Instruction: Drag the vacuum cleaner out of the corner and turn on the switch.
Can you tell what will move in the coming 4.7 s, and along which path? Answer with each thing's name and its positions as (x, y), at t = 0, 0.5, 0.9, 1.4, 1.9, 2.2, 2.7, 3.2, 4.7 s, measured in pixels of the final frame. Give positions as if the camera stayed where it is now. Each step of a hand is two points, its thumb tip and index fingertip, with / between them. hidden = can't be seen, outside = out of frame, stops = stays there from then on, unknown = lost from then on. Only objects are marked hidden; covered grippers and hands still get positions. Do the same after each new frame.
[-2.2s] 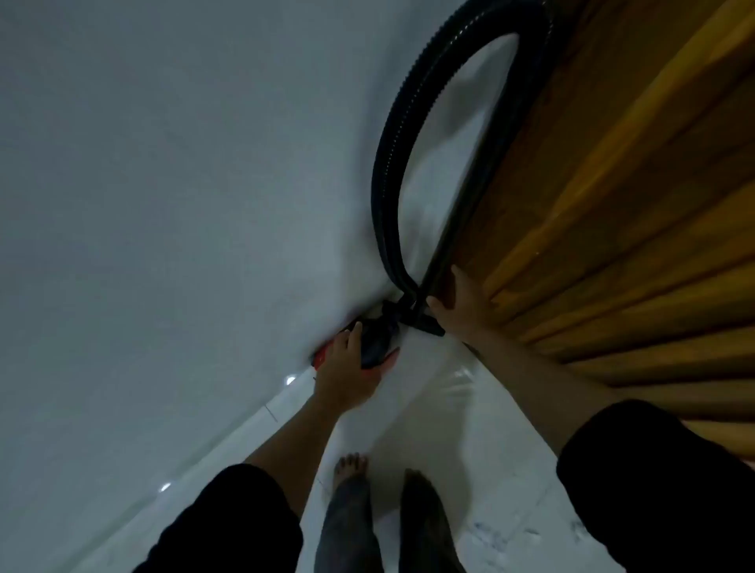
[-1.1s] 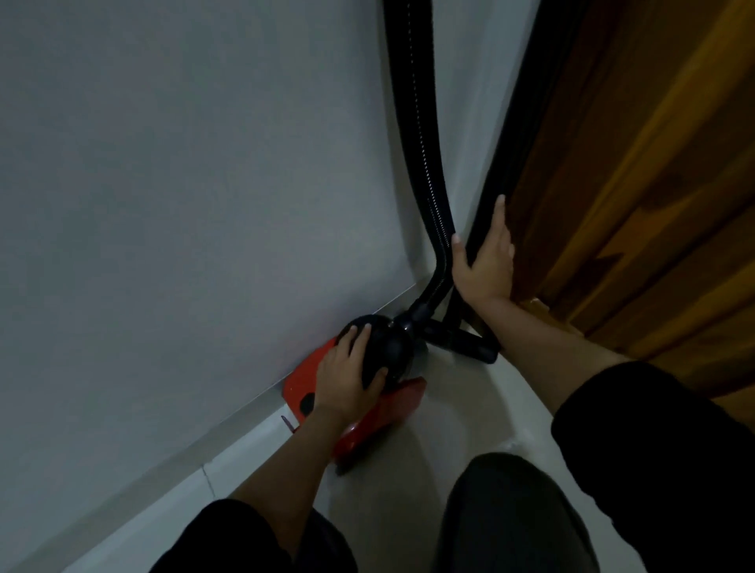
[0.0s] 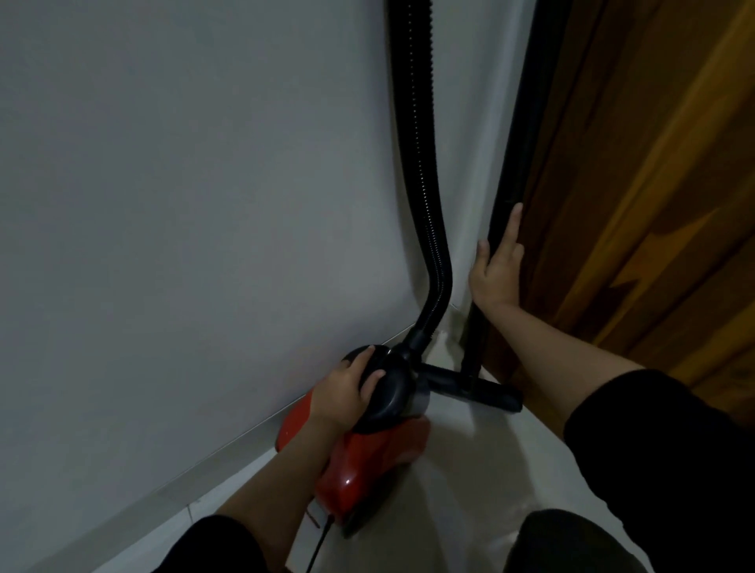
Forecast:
red canister vacuum cleaner body: (357, 431) (312, 440) outside hidden hidden hidden hidden hidden hidden
black vacuum wand with hose and floor nozzle: (508, 201) (536, 159) outside hidden hidden hidden hidden hidden hidden
left hand: (381, 371)/(369, 344) (350, 292)/(333, 284) unknown
right hand: (486, 237)/(522, 209) (531, 137)/(583, 84) unknown

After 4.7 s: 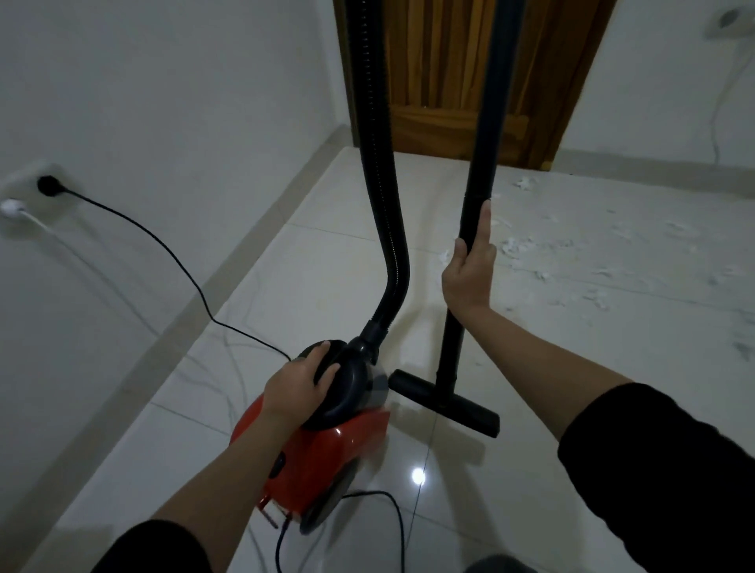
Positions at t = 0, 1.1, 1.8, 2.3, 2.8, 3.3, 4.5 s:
red canister vacuum cleaner body: (323, 432) (374, 478) (375, 481) (375, 472) stops
black vacuum wand with hose and floor nozzle: (480, 191) (463, 280) stops
left hand: (335, 363)/(324, 339) (378, 414)/(367, 394) (375, 428)/(365, 402) (362, 494)/(326, 482) (371, 503)/(323, 486) (368, 509)/(336, 488) (369, 509)/(337, 488)
right hand: (466, 238)/(490, 206) (453, 313)/(472, 287) (449, 317)/(467, 292) (450, 316)/(468, 290) (451, 314)/(469, 288) stops

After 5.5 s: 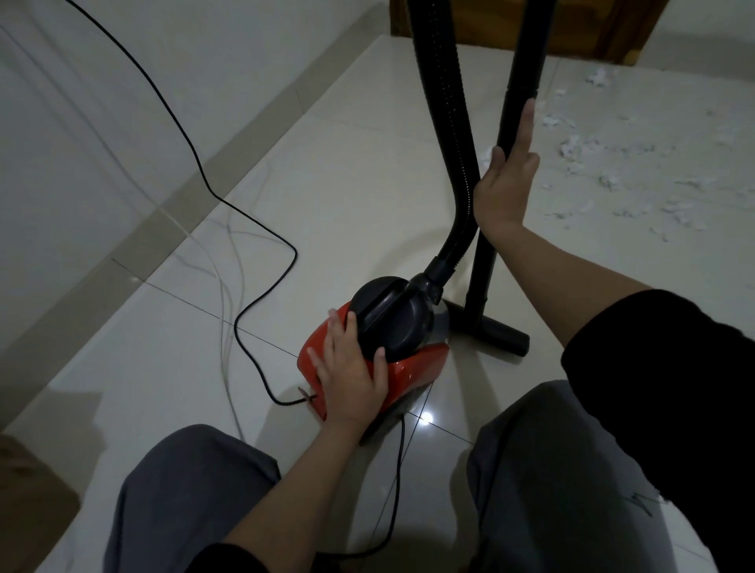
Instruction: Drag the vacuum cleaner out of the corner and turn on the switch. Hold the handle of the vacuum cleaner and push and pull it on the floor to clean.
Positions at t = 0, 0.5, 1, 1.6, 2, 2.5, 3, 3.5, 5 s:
black vacuum wand with hose and floor nozzle: (521, 97) (523, 107) outside hidden hidden hidden hidden hidden (622, 483)
left hand: (379, 346)/(350, 311) (415, 278)/(399, 256) (461, 33)/outside unknown
right hand: (505, 150)/(537, 108) (502, 141)/(549, 107) (506, 50)/outside unknown

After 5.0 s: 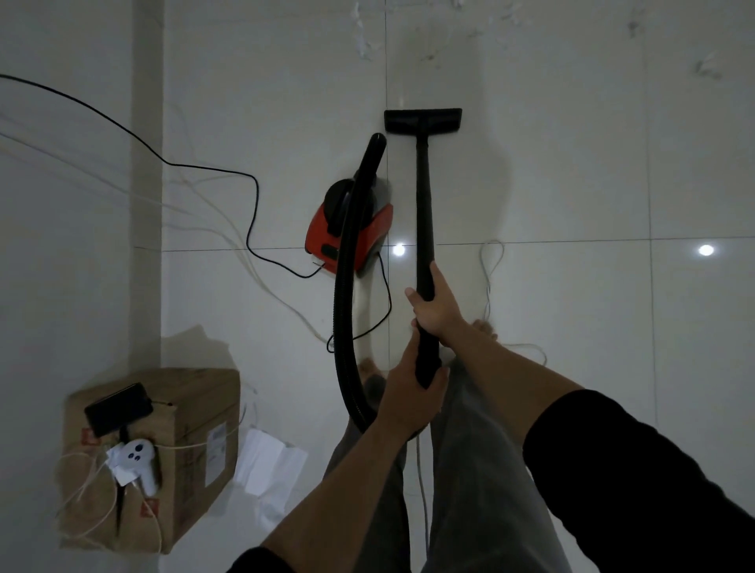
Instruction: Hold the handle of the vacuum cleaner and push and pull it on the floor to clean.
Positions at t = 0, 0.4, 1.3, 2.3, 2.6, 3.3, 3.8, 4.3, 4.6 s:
black vacuum wand with hose and floor nozzle: (425, 230) (456, 201) (472, 188) (408, 96) (385, 70) outside outside outside outside
left hand: (445, 364)/(422, 321) (488, 331)/(470, 303) (503, 311)/(486, 288) (446, 194)/(425, 171) (412, 171)/(399, 147) (415, 73)/(403, 58) (404, 5)/outside outside outside
right hand: (410, 292)/(436, 264) (440, 267)/(460, 237) (456, 255)/(471, 223) (398, 169)/(414, 142) (382, 141)/(397, 119) (384, 51)/(400, 36) (375, 1)/outside outside outside

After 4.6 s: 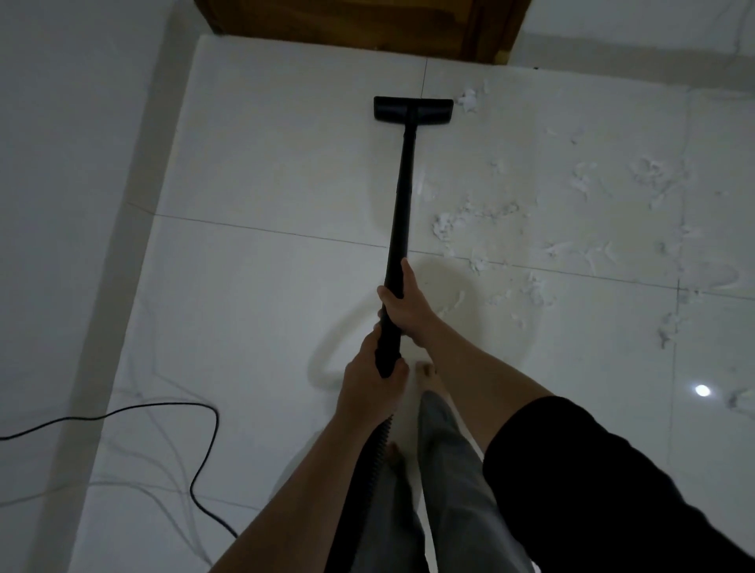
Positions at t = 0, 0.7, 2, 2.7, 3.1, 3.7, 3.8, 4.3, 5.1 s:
black vacuum wand with hose and floor nozzle: (401, 227) (408, 151) (393, 227) (362, 382) (357, 478) outside outside outside outside
left hand: (399, 357)/(388, 320) (405, 265)/(394, 235) (396, 354)/(381, 326) (361, 550)/(349, 505) outside outside outside outside outside
right hand: (375, 290)/(402, 257) (385, 215)/(409, 188) (373, 287)/(398, 254) (340, 439)/(371, 391) (333, 521)/(366, 464) outside outside outside outside

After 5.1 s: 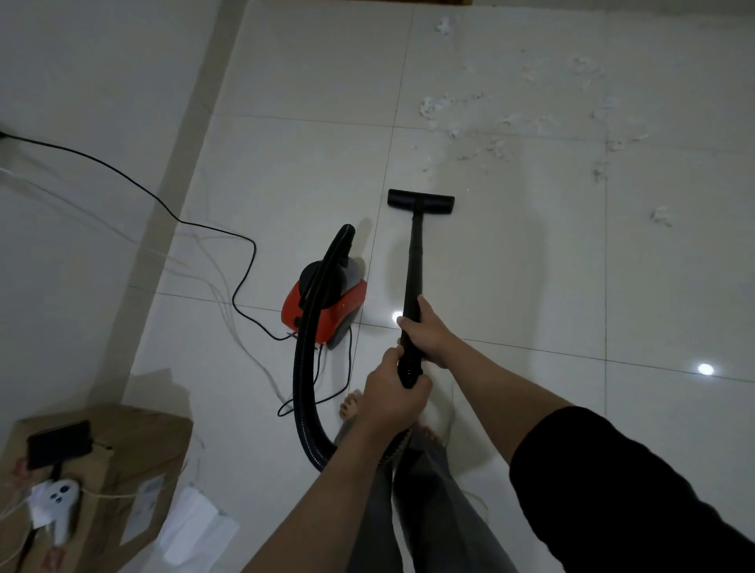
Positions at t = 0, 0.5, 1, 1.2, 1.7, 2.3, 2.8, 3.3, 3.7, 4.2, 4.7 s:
black vacuum wand with hose and floor nozzle: (414, 274) (412, 238) (410, 186) (415, 161) (434, 111) (437, 68) (446, 31) outside outside outside outside
left hand: (427, 376)/(424, 361) (421, 333)/(418, 319) (416, 253)/(408, 246) (420, 227)/(412, 220) (436, 175)/(427, 167) (444, 124)/(436, 117) (459, 67)/(444, 76) (462, 37)/(453, 35) (460, 19)/(451, 18) outside (463, 7)/(453, 6)
right hand: (395, 319)/(411, 296) (398, 286)/(419, 266) (395, 232)/(416, 214) (399, 211)/(417, 196) (414, 160)/(434, 150) (423, 119)/(443, 109) (429, 86)/(448, 77) (440, 42)/(456, 36) (439, 26)/(456, 21) (442, 6)/(458, 1) (443, 11)/(459, 5)

